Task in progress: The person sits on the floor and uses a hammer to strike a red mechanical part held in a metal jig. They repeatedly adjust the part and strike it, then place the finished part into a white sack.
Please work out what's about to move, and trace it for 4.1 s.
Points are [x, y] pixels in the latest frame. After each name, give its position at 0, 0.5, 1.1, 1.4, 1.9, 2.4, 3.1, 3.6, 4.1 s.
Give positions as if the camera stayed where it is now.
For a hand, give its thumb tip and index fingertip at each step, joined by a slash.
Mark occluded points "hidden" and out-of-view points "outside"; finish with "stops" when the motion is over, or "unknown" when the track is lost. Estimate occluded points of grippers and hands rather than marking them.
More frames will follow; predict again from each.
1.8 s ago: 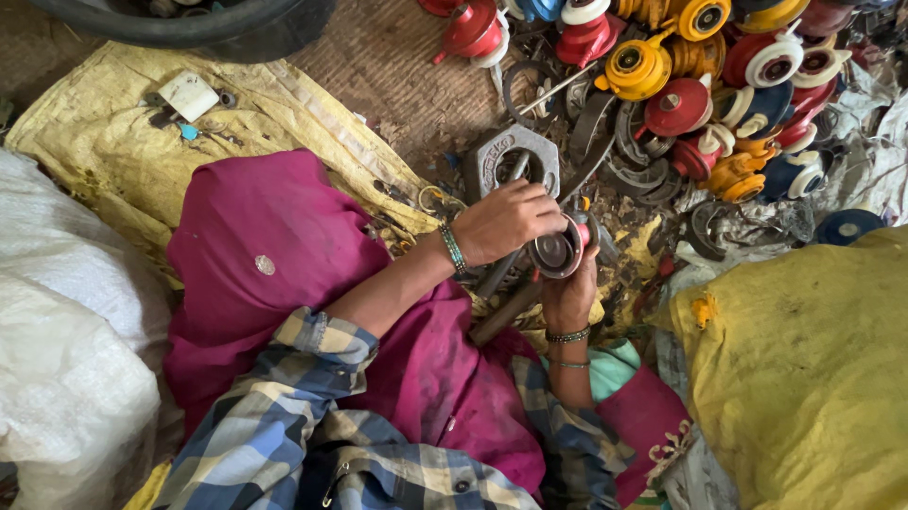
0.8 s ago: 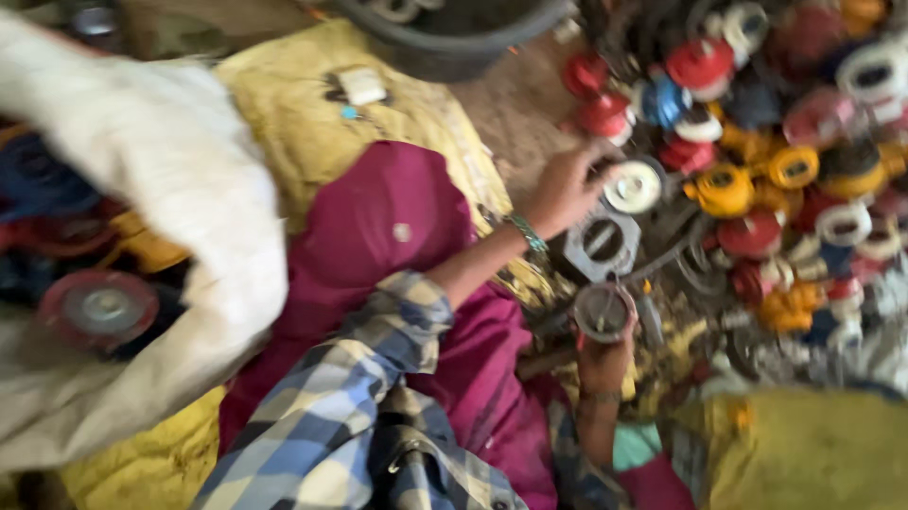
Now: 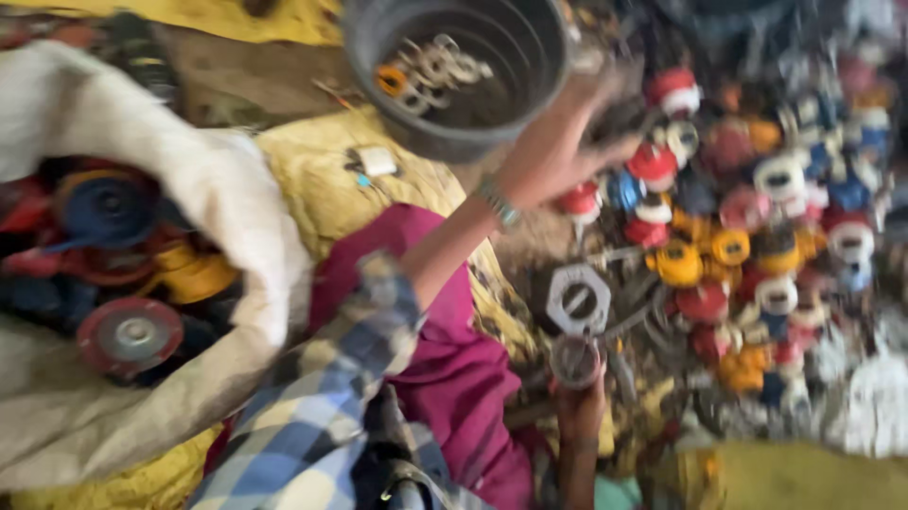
red metal regulator body: [575, 361] [580, 354] [571, 313] [539, 263] [537, 270] [552, 287] stops
hammer with wooden handle: [533, 412] [533, 412] [533, 412] [533, 412] [572, 403] [599, 414] [629, 346] [787, 429] [644, 352]
black plastic collar ring: hidden [593, 369] [572, 333] [548, 272] [551, 275] [566, 296] [571, 304] [571, 303] hidden
left hand: [626, 157]/[609, 93] [567, 386]/[586, 347] [574, 298]/[574, 305] [548, 251]/[537, 251] [551, 273]/[540, 269] [549, 298]/[538, 292] [546, 304]/[538, 300] [547, 308]/[539, 304] [545, 298]/[541, 298]
right hand: [604, 362]/[586, 339] [603, 390]/[596, 354] [584, 381]/[585, 347] [583, 381]/[594, 367] [565, 398]/[563, 394] [605, 396]/[588, 393] [588, 367]/[626, 362] [702, 431]/[772, 448] [595, 383]/[636, 382]

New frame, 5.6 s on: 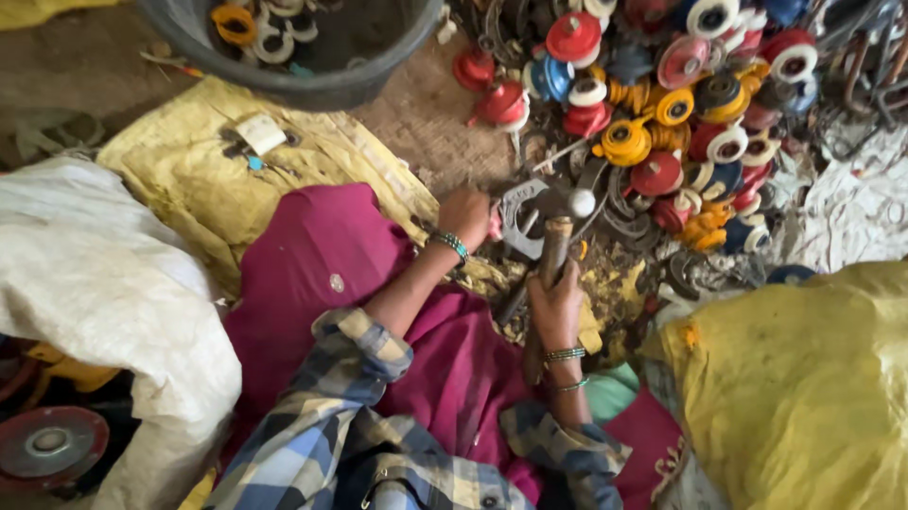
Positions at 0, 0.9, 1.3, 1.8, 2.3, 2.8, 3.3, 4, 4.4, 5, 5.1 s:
red metal regulator body: [495, 221] [504, 222] [496, 224] [488, 233] [502, 211] [513, 208] [522, 218] [529, 217] [507, 195] [517, 228] [518, 223]
hammer with wooden handle: [553, 255] [545, 268] [570, 266] [542, 258] [609, 268] [597, 311] stops
left hand: [494, 206]/[489, 218] [502, 212]/[496, 221] [495, 205]/[487, 211] [496, 205]/[491, 214] [501, 191]/[498, 190] [513, 184]/[513, 183] [520, 193]/[522, 192] [528, 194]/[527, 193] [505, 169]/[508, 174] [529, 197]/[521, 204] [531, 199]/[523, 204]
right hand: [534, 276]/[559, 263] [522, 291]/[545, 282] [543, 290]/[572, 279] [534, 280]/[561, 261] [586, 287]/[610, 272] [555, 274]/[593, 253] [513, 239]/[537, 229] [544, 240]/[539, 231] [519, 252]/[537, 238] [512, 177]/[510, 152] [545, 10]/outside

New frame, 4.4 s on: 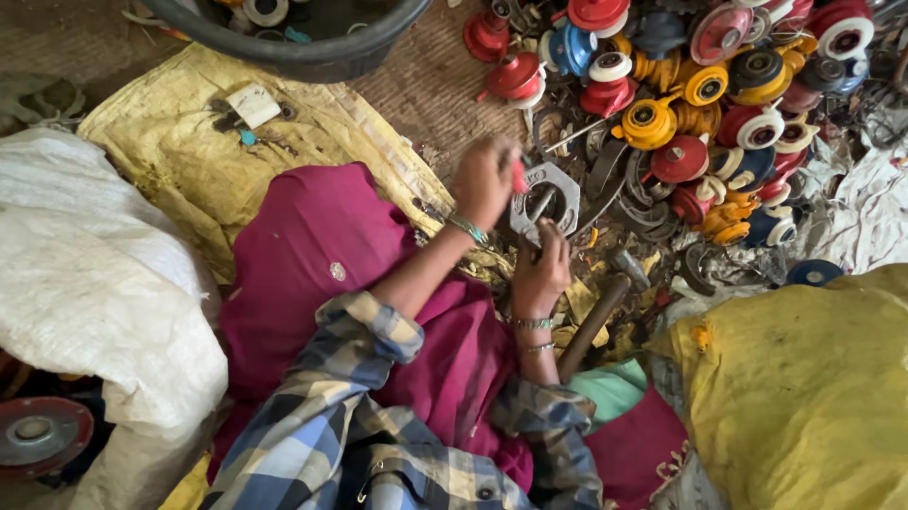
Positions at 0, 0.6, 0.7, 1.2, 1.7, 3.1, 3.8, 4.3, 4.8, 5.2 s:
red metal regulator body: [518, 176] [527, 211] [528, 206] [520, 211] [502, 195] [511, 193] [515, 190] [537, 177] [513, 203] [510, 197]
long curved metal blade: [589, 221] [589, 221] [589, 221] [589, 221] [569, 242] [573, 214] [583, 242] [605, 255] [616, 243] [591, 245]
left hand: [517, 148]/[520, 153] [541, 178]/[533, 186] [544, 181]/[535, 185] [530, 182]/[530, 192] [518, 174]/[514, 168] [523, 177]/[518, 172] [533, 171]/[526, 174] [535, 193]/[543, 186] [529, 190]/[521, 182] [526, 180]/[518, 176]
right hand: [528, 236]/[549, 223] [525, 159]/[524, 130] outside [546, 241]/[569, 227] [518, 256]/[555, 253] [533, 292]/[527, 297] [557, 326]/[543, 322] [547, 324]/[553, 314] [554, 335]/[548, 333] [550, 322]/[538, 325]

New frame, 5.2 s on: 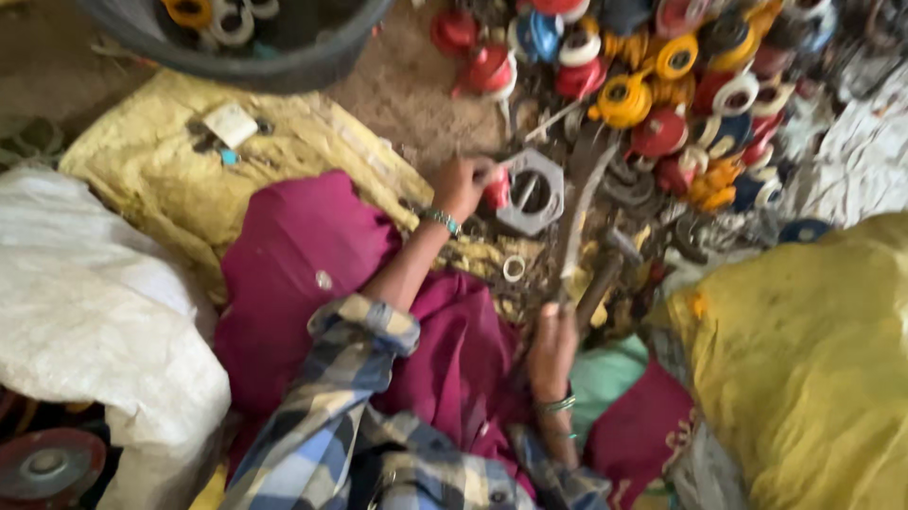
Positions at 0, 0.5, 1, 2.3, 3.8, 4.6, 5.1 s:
red metal regulator body: [495, 187] [488, 178] [489, 176] [494, 173] stops
long curved metal blade: [579, 227] [532, 228] [531, 231] [722, 216] [572, 207] [777, 277] [652, 174]
left hand: [509, 169]/[501, 165] [497, 153]/[496, 150] [498, 149]/[492, 148] [501, 150]/[502, 144] [504, 146]/[493, 145] [505, 147]/[495, 142] [501, 137]/[497, 136]
right hand: [547, 307]/[536, 311] [527, 294]/[520, 301] [525, 291]/[524, 296] [605, 321]/[602, 307] [557, 287]/[556, 286] [614, 314]/[600, 302] [616, 303]/[603, 295]

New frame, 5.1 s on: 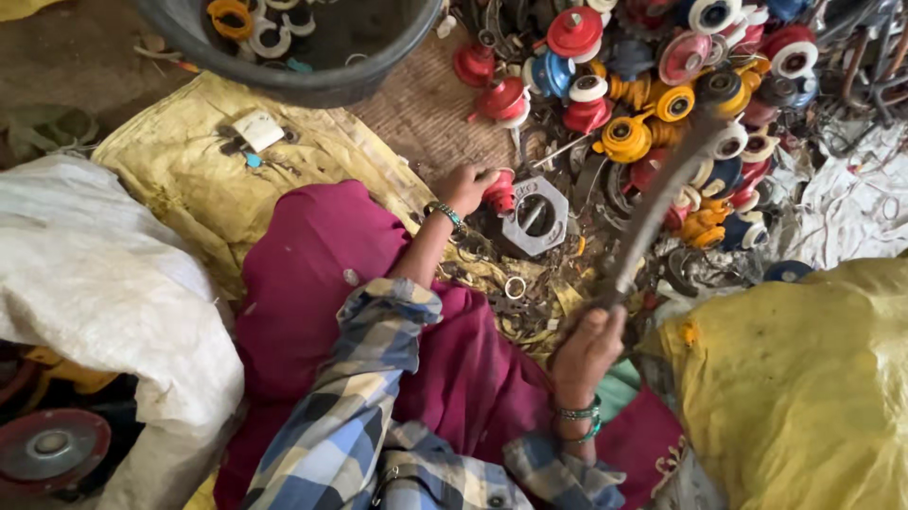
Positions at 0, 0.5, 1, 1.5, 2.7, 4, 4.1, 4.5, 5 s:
red metal regulator body: [499, 191] [515, 189] [494, 184] [482, 180] [484, 154] hidden hidden hidden hidden
long curved metal blade: [653, 205] [590, 241] [537, 243] [534, 251] [540, 277] stops
left hand: [511, 162]/[507, 162] [520, 146]/[526, 164] [490, 140]/[502, 159] [470, 135]/[482, 147] [494, 130]/[493, 134] [371, 41]/[401, 32] [428, 47]/[459, 44] [483, 144]/[486, 156] [514, 166]/[515, 177]
right hand: [614, 325]/[602, 318] [563, 317]/[555, 318] [526, 316]/[520, 317] [528, 311]/[524, 317] [524, 292]/[528, 282] [525, 292]/[526, 278] [524, 300]/[526, 288] [512, 313]/[516, 303] [636, 235]/[640, 225]

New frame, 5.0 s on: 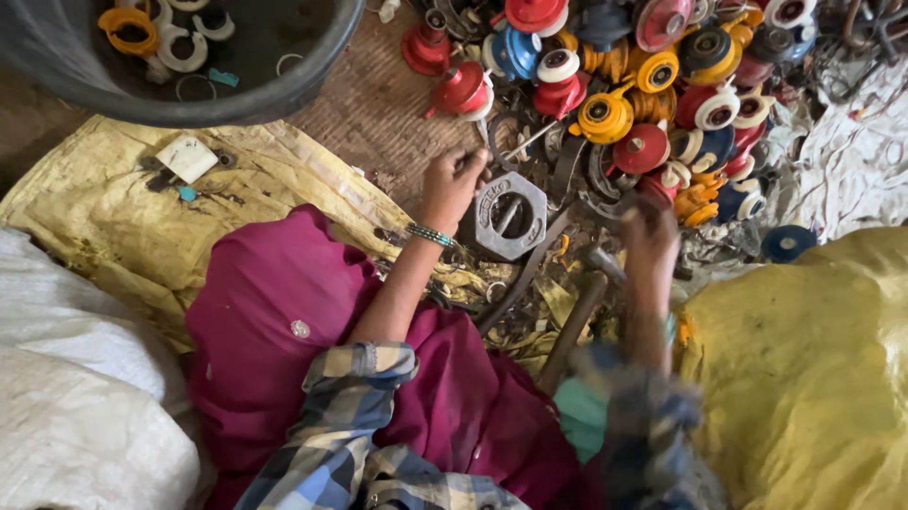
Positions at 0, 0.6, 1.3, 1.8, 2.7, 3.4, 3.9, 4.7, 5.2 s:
red regulator with white knob: [640, 147] [641, 147] [647, 168] [567, 261] [565, 257] [564, 254] [565, 247] [568, 233] [564, 255]
left hand: [484, 152]/[488, 163] [485, 142]/[489, 155] [469, 133]/[469, 136] [458, 182]/[456, 188] [450, 168]/[451, 171] [444, 182]/[444, 182] [493, 154]/[484, 132] [9, 302]/outside [539, 189]/[540, 184]
right hand: [622, 214]/[626, 202] [650, 130]/[680, 143] [671, 164]/[671, 171] [599, 255]/[599, 250] [559, 289]/[563, 283] [557, 284]/[564, 278] [558, 276]/[568, 262] [563, 258]/[568, 253] [567, 290]/[576, 278]

